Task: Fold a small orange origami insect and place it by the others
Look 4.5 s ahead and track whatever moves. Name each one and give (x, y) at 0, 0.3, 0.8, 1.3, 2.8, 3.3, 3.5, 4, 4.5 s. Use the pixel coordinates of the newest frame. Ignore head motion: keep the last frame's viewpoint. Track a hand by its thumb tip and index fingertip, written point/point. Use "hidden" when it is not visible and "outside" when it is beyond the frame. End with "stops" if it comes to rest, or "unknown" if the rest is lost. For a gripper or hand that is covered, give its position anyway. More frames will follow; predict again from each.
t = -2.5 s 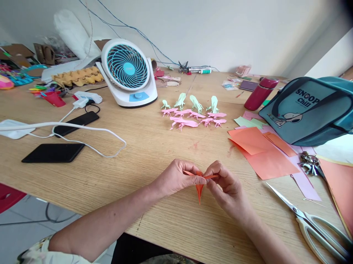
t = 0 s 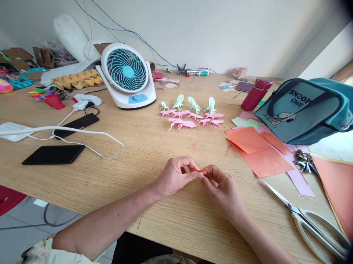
small orange origami insect: (201, 172) (201, 173) (197, 172) (196, 170) (198, 184) (199, 184) (199, 183) (200, 178) (200, 178)
left hand: (206, 175)/(197, 176) (207, 175)/(200, 175) (202, 170)/(195, 173) (199, 168)/(194, 171) (206, 184)/(197, 184) (207, 184)/(199, 185) (208, 183)/(201, 184) (210, 180)/(206, 181) (208, 181)/(210, 181)
right hand: (198, 176)/(199, 179) (199, 175)/(200, 182) (199, 173)/(201, 182) (194, 179)/(197, 184) (204, 179)/(200, 177) (205, 178)/(203, 179) (205, 177)/(203, 179) (208, 178)/(206, 180) (209, 180)/(206, 182)

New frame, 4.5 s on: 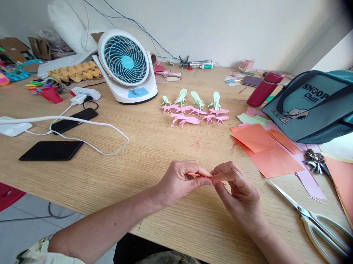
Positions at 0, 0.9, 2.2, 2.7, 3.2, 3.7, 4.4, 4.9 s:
small orange origami insect: (205, 178) (208, 178) (209, 181) (208, 181) (207, 180) (207, 182) (210, 186) (209, 183)
right hand: (215, 181)/(212, 183) (214, 174)/(213, 184) (214, 180)/(214, 188) (214, 181)/(215, 188) (213, 180)/(212, 187) (211, 182)/(213, 188) (215, 188)/(213, 192) (214, 183)/(214, 191)

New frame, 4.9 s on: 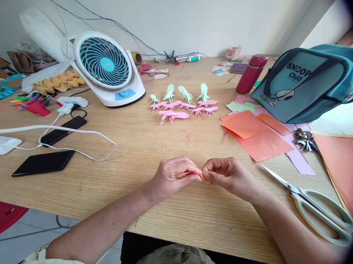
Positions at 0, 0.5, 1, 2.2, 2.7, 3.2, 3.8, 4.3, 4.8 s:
small orange origami insect: (197, 175) (196, 173) (196, 175) (193, 169) stops
left hand: (202, 178)/(203, 176) (201, 176)/(202, 176) (201, 176)/(202, 177) (202, 173)/(200, 173) (203, 173)/(200, 174) (203, 171)/(200, 174) (201, 173)/(201, 173) (201, 173)/(200, 174) (199, 170)/(199, 173)

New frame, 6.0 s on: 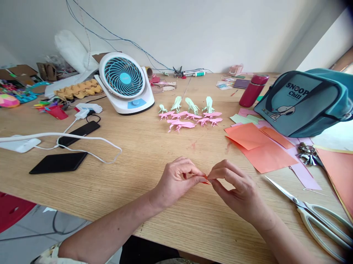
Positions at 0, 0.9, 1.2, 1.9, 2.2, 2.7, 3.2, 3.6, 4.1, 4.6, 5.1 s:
left hand: (208, 178)/(206, 180) (205, 178)/(207, 180) (204, 178)/(207, 180) (202, 176)/(202, 179) (202, 175)/(200, 179) (202, 175)/(202, 178) (202, 175)/(201, 179) (203, 175)/(202, 179) (201, 175)/(201, 181) (201, 178)/(200, 185) (204, 172)/(200, 176)
right hand: (214, 179)/(208, 183) (213, 175)/(209, 178) (208, 175)/(209, 182) (206, 176)/(209, 183) (207, 177)/(206, 180) (206, 176)/(207, 183) (204, 176)/(208, 183) (205, 176)/(209, 182) (208, 180)/(206, 182) (210, 180)/(208, 184) (202, 179)/(202, 182)

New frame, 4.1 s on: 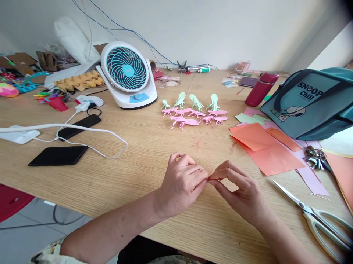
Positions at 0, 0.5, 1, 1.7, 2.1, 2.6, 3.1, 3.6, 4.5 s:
small orange origami insect: (208, 179) (211, 181) (210, 178) (207, 185) (209, 181) (207, 183) (209, 174) (208, 170) (219, 189)
left hand: (207, 176)/(206, 182) (206, 179)/(205, 186) (209, 172)/(205, 177) (211, 173)/(206, 177) (211, 174)/(210, 174) (212, 180)/(210, 183) (203, 163)/(211, 162) (210, 172)/(207, 172) (220, 189)/(231, 188)
right hand: (213, 181)/(211, 183) (216, 181)/(213, 185) (206, 180)/(206, 183) (205, 181)/(204, 190) (209, 179)/(206, 186) (204, 183)/(204, 187) (214, 173)/(210, 176) (212, 175)/(209, 174) (216, 197)/(213, 200)

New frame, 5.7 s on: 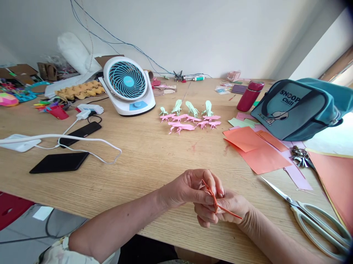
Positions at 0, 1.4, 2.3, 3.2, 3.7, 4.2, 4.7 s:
small orange origami insect: (215, 202) (203, 172) (202, 172) (202, 173) (203, 171) (202, 172) (201, 174)
left hand: (218, 205)/(209, 196) (205, 173)/(203, 174) (205, 176)/(207, 172) (204, 174)/(205, 174) (205, 174)/(206, 173) (204, 175)/(205, 173) (205, 176)/(204, 175)
right hand: (217, 208)/(212, 208) (205, 174)/(207, 181) (206, 175)/(206, 181) (204, 175)/(203, 180) stops

